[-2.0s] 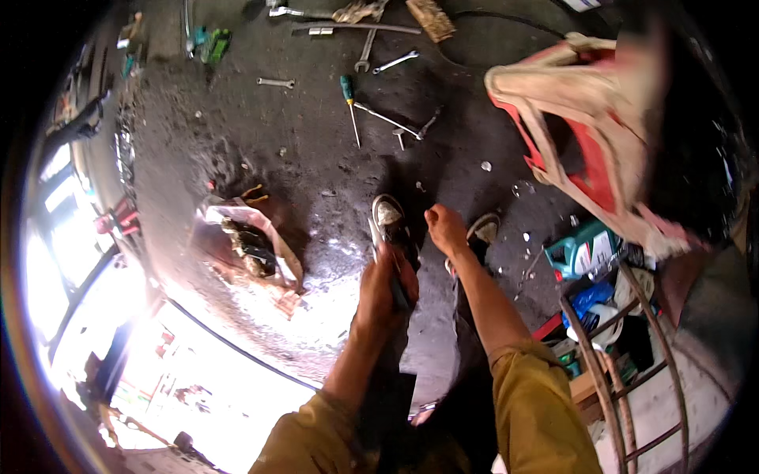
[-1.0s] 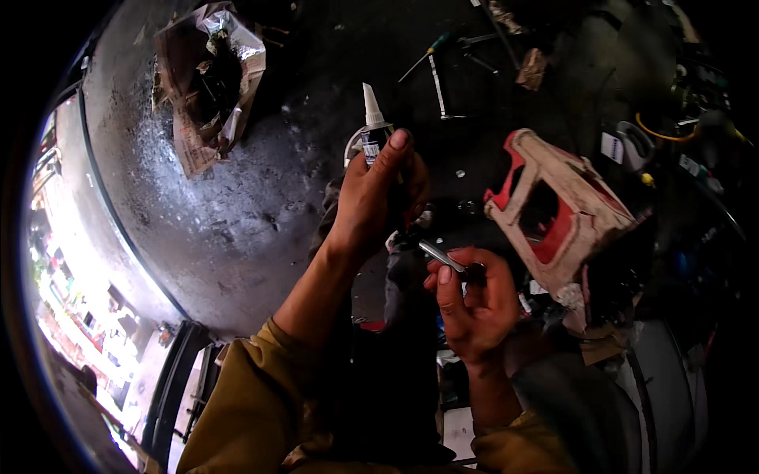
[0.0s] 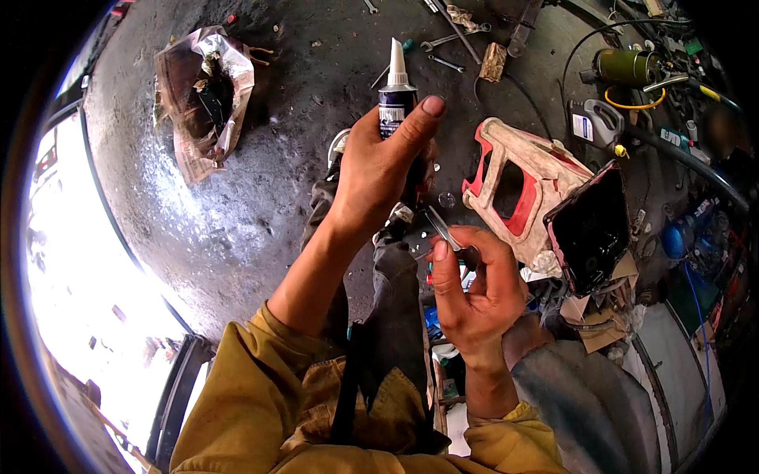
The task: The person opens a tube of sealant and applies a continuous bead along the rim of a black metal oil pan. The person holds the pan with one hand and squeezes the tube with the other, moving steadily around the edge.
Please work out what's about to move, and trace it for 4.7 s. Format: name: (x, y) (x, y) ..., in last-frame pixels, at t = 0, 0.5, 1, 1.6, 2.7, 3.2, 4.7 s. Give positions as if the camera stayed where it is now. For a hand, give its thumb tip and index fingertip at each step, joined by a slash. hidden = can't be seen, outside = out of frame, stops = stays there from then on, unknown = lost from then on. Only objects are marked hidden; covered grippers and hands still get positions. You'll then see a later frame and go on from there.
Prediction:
black sealant tube with white nozzle: (401, 136) (425, 151) (406, 134) (404, 153) (415, 140) (381, 147) (242, 332)
metal tube squeezer key: (445, 232) (453, 227) (440, 237) (428, 246) (456, 224) (383, 187) hidden
left hand: (430, 95)/(423, 141) (447, 102)/(446, 143) (445, 107)/(431, 132) (446, 127)/(424, 146) (436, 104)/(436, 136) (407, 122)/(410, 153) (232, 326)/(242, 320)
right hand: (438, 250)/(455, 232) (455, 240)/(457, 221) (434, 250)/(441, 226) (428, 240)/(414, 224) (454, 251)/(456, 233) (379, 221)/(369, 201) (281, 362)/(295, 354)

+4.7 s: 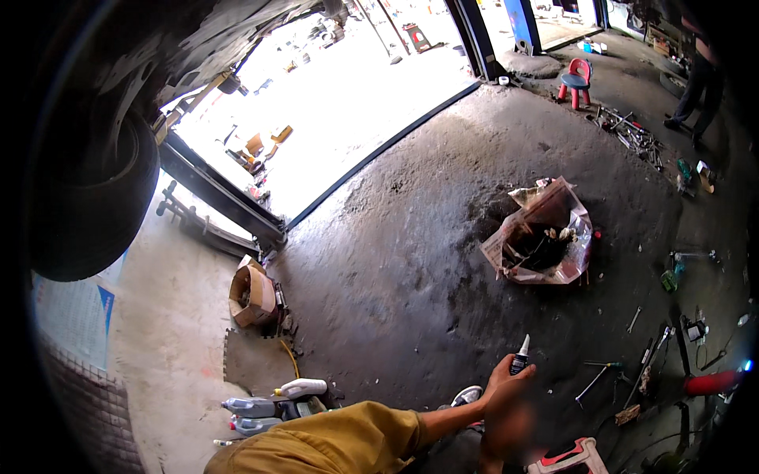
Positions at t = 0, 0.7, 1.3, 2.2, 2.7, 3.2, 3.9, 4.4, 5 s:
black sealant tube with white nozzle: (516, 370) (521, 415) (515, 430) (519, 435) (521, 436) (505, 440) (499, 439) (497, 438) (514, 429)
metal tube squeezer key: hidden hidden (545, 429) (554, 450) (554, 447) (540, 442) (535, 440) (526, 446) (538, 443)
left hand: (535, 365)/(525, 368) (520, 433)/(535, 420) (532, 413)/(538, 419) (556, 425)/(548, 432) (557, 427)/(548, 434) (551, 429)/(531, 442) (541, 427)/(529, 429) (533, 433)/(523, 433) (553, 428)/(534, 432)
right hand: (509, 407)/(508, 413) (509, 411)/(494, 419) (539, 442)/(541, 439) (549, 459)/(555, 450) (549, 458)/(556, 451) (533, 452)/(546, 443) (531, 447)/(543, 439) (524, 449)/(521, 444) (535, 443)/(535, 443)

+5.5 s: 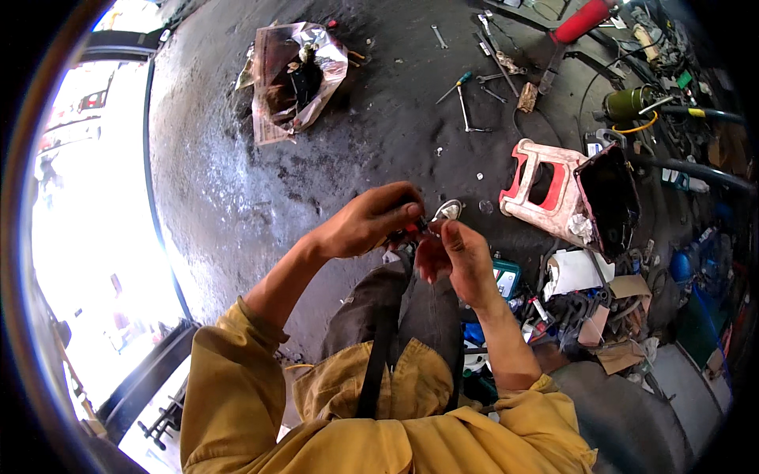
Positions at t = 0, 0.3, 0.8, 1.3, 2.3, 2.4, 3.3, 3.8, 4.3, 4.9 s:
black sealant tube with white nozzle: (401, 235) (408, 226) (438, 205) (506, 213) (582, 261) (581, 263) (580, 249) stops
metal tube squeezer key: (432, 232) (422, 243) hidden hidden (587, 283) (587, 283) hidden hidden hidden hidden
left hand: (420, 208)/(420, 220) (418, 230)/(422, 228) (441, 247)/(450, 219) (521, 220)/(506, 224) (601, 251)/(591, 267) (598, 251)/(588, 269) (595, 239)/(583, 257) stops
right hand: (443, 227)/(421, 236) (433, 235)/(422, 259) (430, 256)/(437, 255) (521, 264)/(515, 249) (587, 275)/(584, 271) (587, 276)/(583, 272) (586, 265)/(580, 264) (585, 263)/(578, 259) stops

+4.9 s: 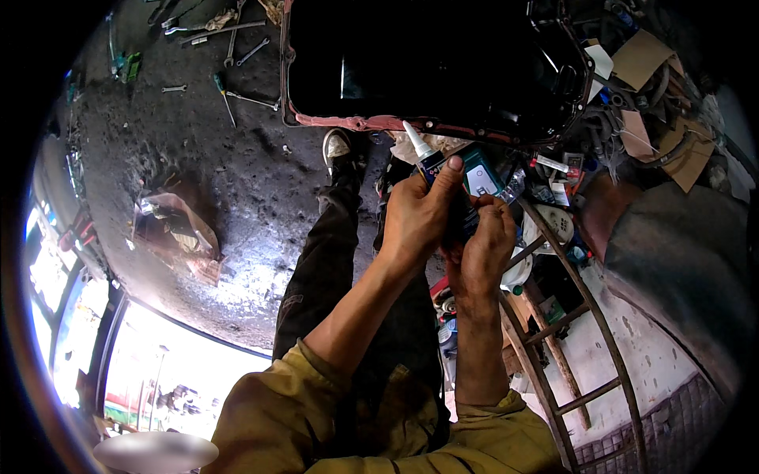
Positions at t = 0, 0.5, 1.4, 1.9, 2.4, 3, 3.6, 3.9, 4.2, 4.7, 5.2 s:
black sealant tube with white nozzle: (449, 191) (450, 192) (450, 192) (453, 191) (456, 191) (465, 194) (473, 198) (476, 200) (480, 199) (479, 200) (493, 202)
left hand: (454, 158)/(457, 203) (456, 161)/(459, 202) (458, 161)/(457, 203) (466, 159)/(460, 201) (474, 159)/(465, 202) (481, 166)/(472, 203) (490, 172)/(479, 209) (494, 173)/(483, 211) (501, 175)/(487, 210) unknown
right hand: (484, 203)/(469, 195) (485, 206)/(469, 198) (484, 207)/(467, 197) (488, 207)/(472, 196) (491, 207)/(475, 195) (494, 214)/(479, 204) (504, 215)/(486, 209) (507, 217)/(489, 212) (510, 218)/(491, 213) (510, 221)/(493, 212) (517, 224)/(500, 214)

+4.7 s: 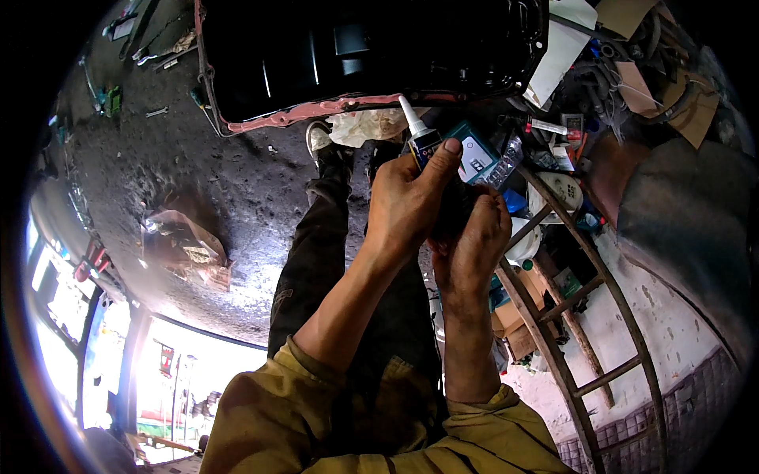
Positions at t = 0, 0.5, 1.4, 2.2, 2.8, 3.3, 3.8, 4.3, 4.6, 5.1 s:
black sealant tube with white nozzle: (442, 174) (454, 174) (452, 171) (465, 177) (475, 176) (483, 177) (490, 179) (498, 178) (502, 177) (511, 176)
right hand: (479, 194)/(462, 185) (489, 196)/(471, 186) (490, 192)/(469, 185) (499, 200)/(484, 187) (508, 201)/(489, 191) (515, 206)/(496, 194) (520, 206)/(500, 193) (528, 207)/(509, 195) (531, 206)/(510, 193) (540, 204)/(519, 193)

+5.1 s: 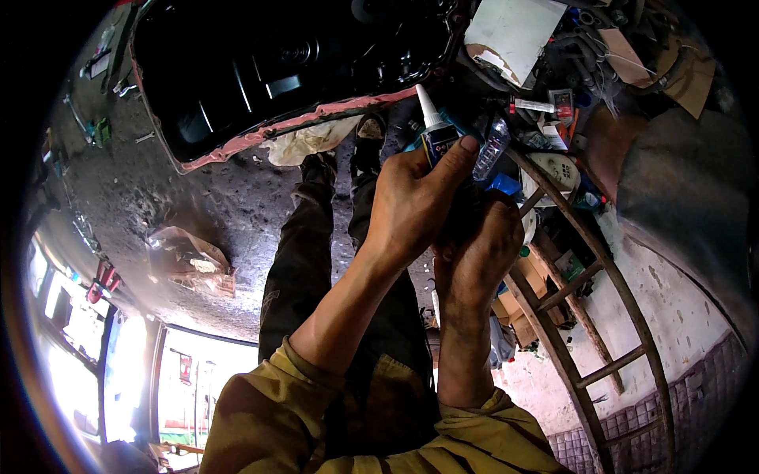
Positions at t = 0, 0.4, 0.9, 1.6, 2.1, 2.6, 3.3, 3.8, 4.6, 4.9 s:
black sealant tube with white nozzle: (454, 173) (458, 170) (465, 166) (474, 158) (478, 154) (483, 147) (488, 135) (491, 125) (496, 111) (500, 107)
left hand: (466, 140)/(458, 189) (472, 135)/(465, 187) (481, 129)/(472, 181) (487, 118)/(477, 174) (494, 114)/(480, 172) (502, 108)/(487, 165) (508, 91)/(490, 154) (510, 78)/(489, 146) (515, 69)/(503, 124) (516, 64)/(506, 120)
right hand: (494, 200)/(473, 189) (501, 197)/(476, 185) (505, 194)/(481, 182) (513, 185)/(487, 177) (517, 183)/(491, 174) (521, 178)/(494, 171) (524, 167)/(499, 164) (532, 157)/(501, 153) (534, 142)/(510, 139) (533, 139)/(509, 138)

